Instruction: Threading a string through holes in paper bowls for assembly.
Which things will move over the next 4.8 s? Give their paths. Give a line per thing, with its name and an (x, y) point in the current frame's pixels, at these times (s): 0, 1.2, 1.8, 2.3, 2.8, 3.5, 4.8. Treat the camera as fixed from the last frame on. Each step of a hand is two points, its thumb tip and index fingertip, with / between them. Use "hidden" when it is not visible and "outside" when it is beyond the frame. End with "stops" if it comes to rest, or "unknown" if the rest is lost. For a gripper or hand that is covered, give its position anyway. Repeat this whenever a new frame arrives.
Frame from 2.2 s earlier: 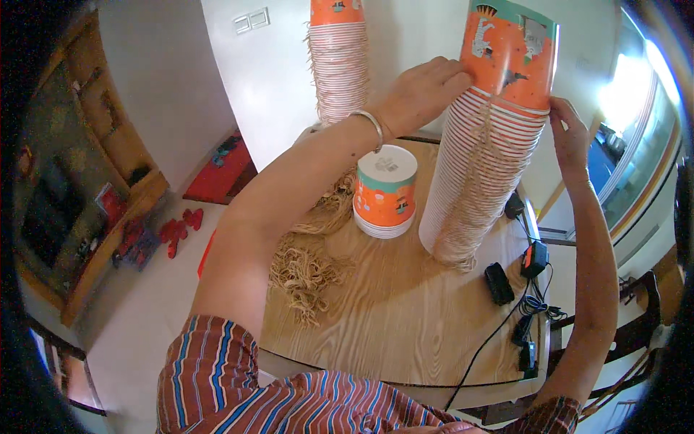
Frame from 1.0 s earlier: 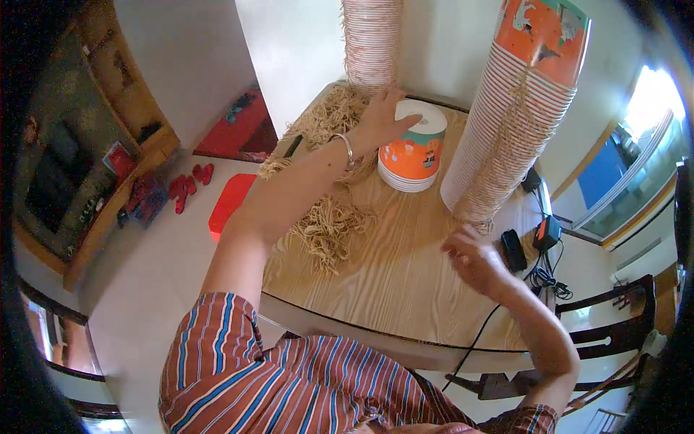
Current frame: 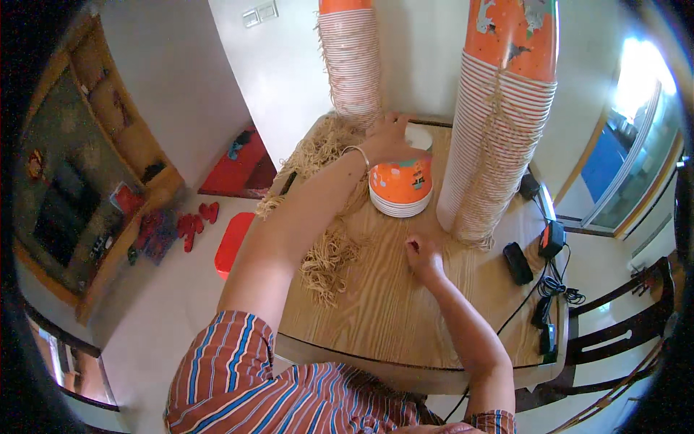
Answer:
orange and teal paper bowl: (402, 168) (374, 91) (346, 234) (359, 286) (441, 288) (417, 287) (405, 291)
left hand: (426, 159)/(409, 112) (367, 61)/(346, 48) (265, 214)/(315, 201) (288, 273)/(334, 258) (351, 332)/(362, 323) (317, 290)/(313, 280) (322, 354)/(322, 347)
right hand: (407, 243)/(409, 242) (415, 243)/(414, 242) (420, 232)/(418, 213) (402, 259)/(400, 248) (435, 240)/(429, 237) (398, 246)/(390, 238) (342, 354)/(339, 347)

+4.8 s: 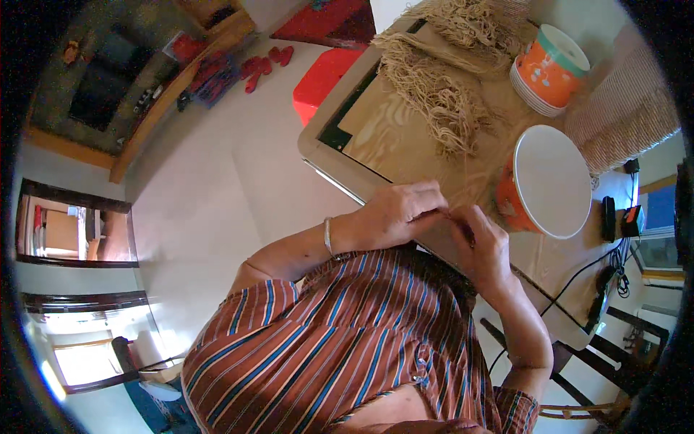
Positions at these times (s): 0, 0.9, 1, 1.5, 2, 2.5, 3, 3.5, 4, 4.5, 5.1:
piece of tan string: (464, 195) (532, 223) (532, 225) (523, 227) (521, 200) (517, 231) (531, 250) (539, 244) (542, 224) (556, 236) (546, 235)
left hand: (438, 220)/(440, 211) (533, 219)/(513, 218) (534, 222)/(516, 222) (519, 229)/(509, 217) (509, 196)/(500, 194) (513, 229)/(511, 222) (523, 247)/(525, 239) (522, 246)/(525, 234) (523, 230)/(537, 217) (509, 169)/(519, 158) (488, 198)/(493, 182)
right hand: (455, 227)/(456, 217) (522, 231)/(528, 229) (521, 231)/(526, 228) (519, 243)/(523, 243) (588, 249)/(590, 247) (511, 244)/(526, 211) (520, 255)/(539, 217) (533, 259)/(541, 238) (548, 252)/(551, 222) (548, 202)/(552, 199) (533, 201)/(537, 198)

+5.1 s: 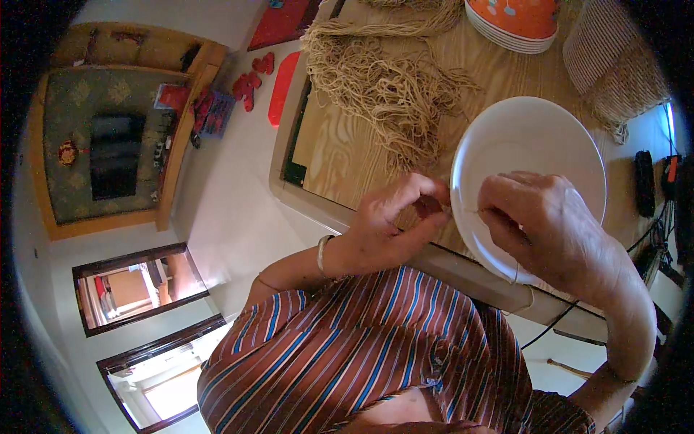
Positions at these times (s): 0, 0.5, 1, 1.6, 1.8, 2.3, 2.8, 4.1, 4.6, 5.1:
piece of tan string: (517, 269) (514, 267) (513, 269) (512, 269) (508, 256) (499, 258) (470, 242) (500, 150) (491, 207) (489, 207)
left hand: (442, 218)/(444, 198) (442, 220)/(446, 198) (445, 219)/(445, 203) (446, 217)/(450, 203) (429, 210)/(432, 199) (445, 200)/(449, 191) (473, 169)/(480, 159) (509, 149)/(514, 141) (464, 211)/(475, 202) (466, 223)/(472, 215)
right hand: (499, 220)/(505, 214) (489, 221)/(500, 213) (478, 221)/(481, 210) (477, 218)/(475, 209) (488, 213)/(487, 207) (481, 200)/(474, 200) (490, 170)/(478, 184) (501, 192)/(501, 181) (495, 180)/(492, 193) (495, 169)/(489, 194)

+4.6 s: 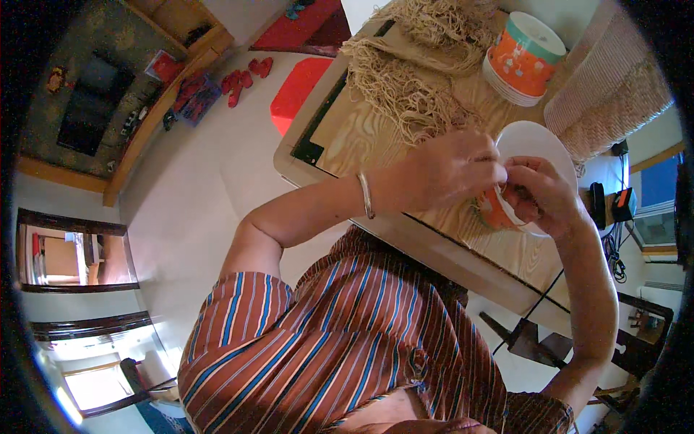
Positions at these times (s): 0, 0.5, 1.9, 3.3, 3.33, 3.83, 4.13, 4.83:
piece of tan string: (505, 190) (504, 189) (496, 174) (496, 178) (496, 178) (496, 180) (498, 179) (493, 178)
left hand: (489, 189)/(502, 179) (490, 198)/(498, 188) (487, 176)/(486, 169) (487, 177)/(486, 173) (487, 178)/(487, 173) (486, 181)/(485, 174) (487, 180)/(487, 175) (489, 172)/(490, 172)
right hand: (506, 174)/(501, 184) (507, 167)/(500, 184) (499, 175)/(501, 175) (502, 179)/(506, 181) (502, 179)/(505, 181) (502, 181)/(504, 179) (507, 183)/(505, 174) (497, 184)/(498, 185)

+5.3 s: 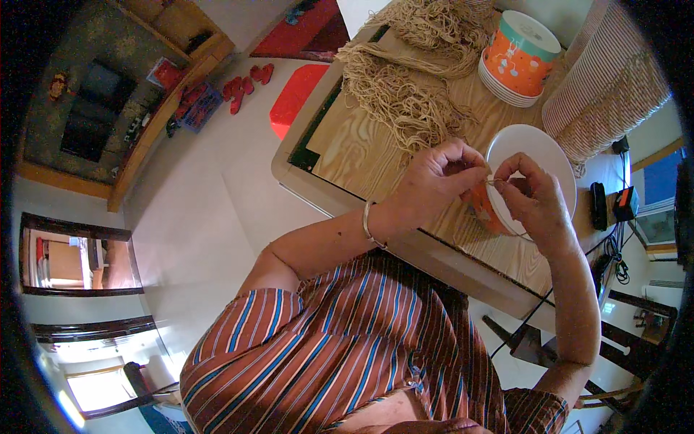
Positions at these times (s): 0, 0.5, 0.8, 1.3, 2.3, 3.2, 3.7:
left hand: (482, 172)/(483, 171) (484, 179)/(482, 175) (483, 176)/(482, 173) (489, 177)/(491, 173) (493, 185)/(495, 172) (491, 179)/(490, 173) (491, 180)/(494, 172)
right hand: (498, 184)/(500, 182) (501, 181)/(501, 177) (503, 183)/(502, 177) (505, 179)/(501, 165) (504, 177)/(507, 180) (512, 176)/(513, 169) (509, 177)/(510, 171)

